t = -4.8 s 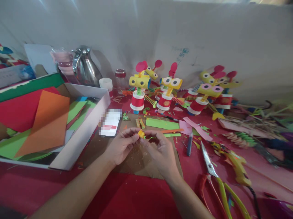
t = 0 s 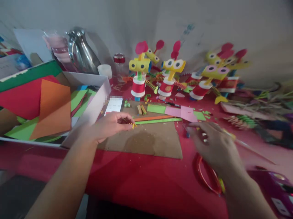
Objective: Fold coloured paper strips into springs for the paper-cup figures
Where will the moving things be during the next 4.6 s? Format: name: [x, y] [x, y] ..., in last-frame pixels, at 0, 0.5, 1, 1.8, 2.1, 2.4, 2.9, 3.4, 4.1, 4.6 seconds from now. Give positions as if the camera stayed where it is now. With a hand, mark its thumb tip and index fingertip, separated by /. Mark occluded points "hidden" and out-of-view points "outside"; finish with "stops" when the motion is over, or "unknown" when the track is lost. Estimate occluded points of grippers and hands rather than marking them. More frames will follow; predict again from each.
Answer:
yellow folded paper spring: [134, 126] hidden hidden hidden hidden hidden [123, 128] [156, 124] [152, 125] [156, 127]
right hand: [192, 129]/[190, 128] [151, 137]/[147, 137] [150, 138]/[146, 138] [148, 137]/[145, 138] [148, 137]/[144, 137] [148, 137]/[144, 137] [149, 136]/[145, 136] [156, 129]/[156, 118] [152, 124]/[145, 122] [156, 128]/[152, 129]

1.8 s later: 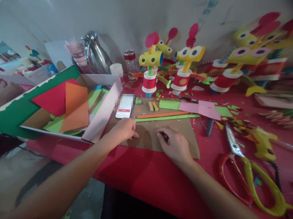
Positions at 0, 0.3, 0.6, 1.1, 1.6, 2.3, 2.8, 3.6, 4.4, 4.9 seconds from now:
yellow folded paper spring: hidden hidden hidden [135, 124] [168, 119] [164, 121] [169, 123] [168, 121] [167, 116] [168, 118]
left hand: [139, 136]/[133, 132] [139, 136]/[133, 132] [139, 135]/[136, 132] [137, 125]/[136, 125] [168, 118]/[166, 116] [165, 120]/[162, 114] [170, 122]/[165, 118] [167, 120]/[165, 115] [169, 119]/[168, 113] [165, 115]/[166, 118]
right hand: [160, 134]/[157, 134] [160, 133]/[156, 134] [160, 133]/[156, 133] [161, 133]/[157, 133] [169, 125]/[169, 113] [165, 120]/[157, 118] [168, 124]/[164, 125] [168, 123]/[167, 117] [171, 122]/[172, 112] [170, 122]/[169, 113]

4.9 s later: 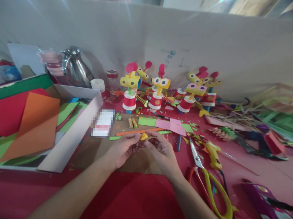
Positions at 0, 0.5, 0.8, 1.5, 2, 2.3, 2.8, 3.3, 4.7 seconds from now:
yellow folded paper spring: [144, 137] [145, 141] [146, 144] [127, 123] [122, 123] stops
green folded paper spring: [118, 118] [118, 118] [118, 118] [118, 118] [118, 118] [118, 118] [117, 117] [118, 116] [127, 120]
left hand: [141, 134]/[143, 137] [146, 142]/[145, 141] [146, 145]/[145, 143] [100, 112]/[100, 117] [98, 113]/[98, 118] [97, 113]/[97, 118] [97, 113]/[96, 118] [112, 115]/[114, 111] [125, 123]/[123, 117]
right hand: [146, 142]/[145, 132] [145, 145]/[141, 138] [148, 147]/[140, 141] [127, 125]/[126, 122] [126, 125]/[123, 119] [130, 124]/[126, 121] [116, 120]/[116, 119] [116, 114]/[115, 114] [129, 125]/[123, 116]

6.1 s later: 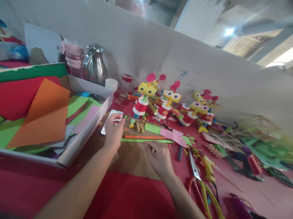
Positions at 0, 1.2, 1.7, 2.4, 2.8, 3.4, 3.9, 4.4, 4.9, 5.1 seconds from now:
long orange paper strip: [146, 137] [156, 141] [166, 131] [173, 145] [166, 134] [150, 110] [144, 120] [133, 129] [141, 115] [185, 135]
long green paper strip: [146, 141] [161, 144] [172, 136] [183, 151] [177, 139] [204, 143] [211, 139] [255, 150] [235, 153] [254, 159]
left hand: [125, 121]/[124, 117] [132, 140]/[134, 141] [137, 134]/[142, 133] [145, 149]/[142, 152] [139, 141]/[136, 143] [153, 140]/[151, 140] [157, 143]/[152, 139] [161, 151]/[160, 150] [149, 154]/[148, 153] [147, 153]/[147, 157]
right hand: [148, 144]/[142, 143] [150, 154]/[144, 152] [149, 155]/[144, 153] [166, 144]/[164, 151] [207, 141]/[200, 144] [170, 143]/[164, 143] [166, 145]/[165, 143] [162, 151]/[164, 147] [167, 147]/[164, 144] [155, 156]/[152, 153]

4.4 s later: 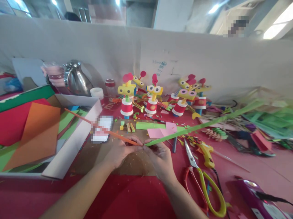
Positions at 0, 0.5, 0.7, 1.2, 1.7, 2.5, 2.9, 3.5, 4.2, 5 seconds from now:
long orange paper strip: [108, 131] [117, 116] [161, 125] [146, 145] [141, 160] [142, 150] [130, 146] [132, 151] [134, 160] [138, 166]
long green paper strip: [199, 127] [194, 135] [202, 144] [174, 175] [142, 168] [147, 175] [147, 175] [147, 175] [139, 176] [136, 166]
oblong pink paper piece: [157, 133] [157, 133] [157, 133] [157, 133] [157, 133] [157, 133] [157, 133] [157, 133] [157, 133] [157, 126]
left hand: [143, 147]/[141, 146] [134, 151]/[135, 151] [131, 151]/[133, 155] [112, 160]/[114, 163] [110, 158]/[117, 151] [132, 157]/[130, 159] [122, 150]/[121, 152] [125, 152]/[119, 158] [124, 156]/[129, 155] [132, 164]/[132, 160]
right hand: [144, 146]/[145, 142] [149, 141]/[148, 139] [136, 152]/[134, 150] [147, 142]/[144, 145] [166, 134]/[159, 140] [173, 132]/[165, 138] [203, 138]/[190, 144] [208, 194]/[203, 184] [160, 180]/[153, 181] [168, 130]/[165, 128]

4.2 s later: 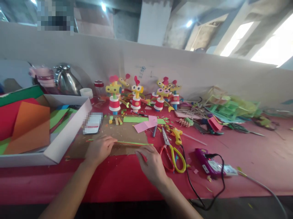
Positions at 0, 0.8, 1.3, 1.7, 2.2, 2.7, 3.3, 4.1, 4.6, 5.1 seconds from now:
long orange paper strip: [121, 144] [125, 148] [124, 148] [124, 148] [122, 145] [119, 144] [124, 138] [158, 121] [152, 129] [152, 111]
long green paper strip: [121, 142] [123, 146] [122, 146] [122, 146] [120, 143] [119, 142] [123, 137] [158, 115] [152, 119] [116, 112]
oblong pink paper piece: [141, 127] [140, 117] [145, 111] [138, 118] stops
left hand: [113, 142]/[117, 141] [119, 147]/[120, 145] [119, 147]/[120, 146] [119, 147]/[120, 147] [116, 144]/[118, 144] [114, 143]/[117, 145] [112, 141]/[117, 141] [126, 139]/[129, 141] [129, 139]/[129, 142] [129, 135]/[131, 135]
right hand: [139, 151]/[135, 153] [148, 119]/[146, 119] [150, 112]/[148, 111] [141, 127]/[140, 129] [132, 136]/[128, 139] [123, 145]/[118, 142] [133, 138]/[128, 138] [131, 135]/[131, 139] [129, 136]/[129, 137] [129, 138]/[129, 134]

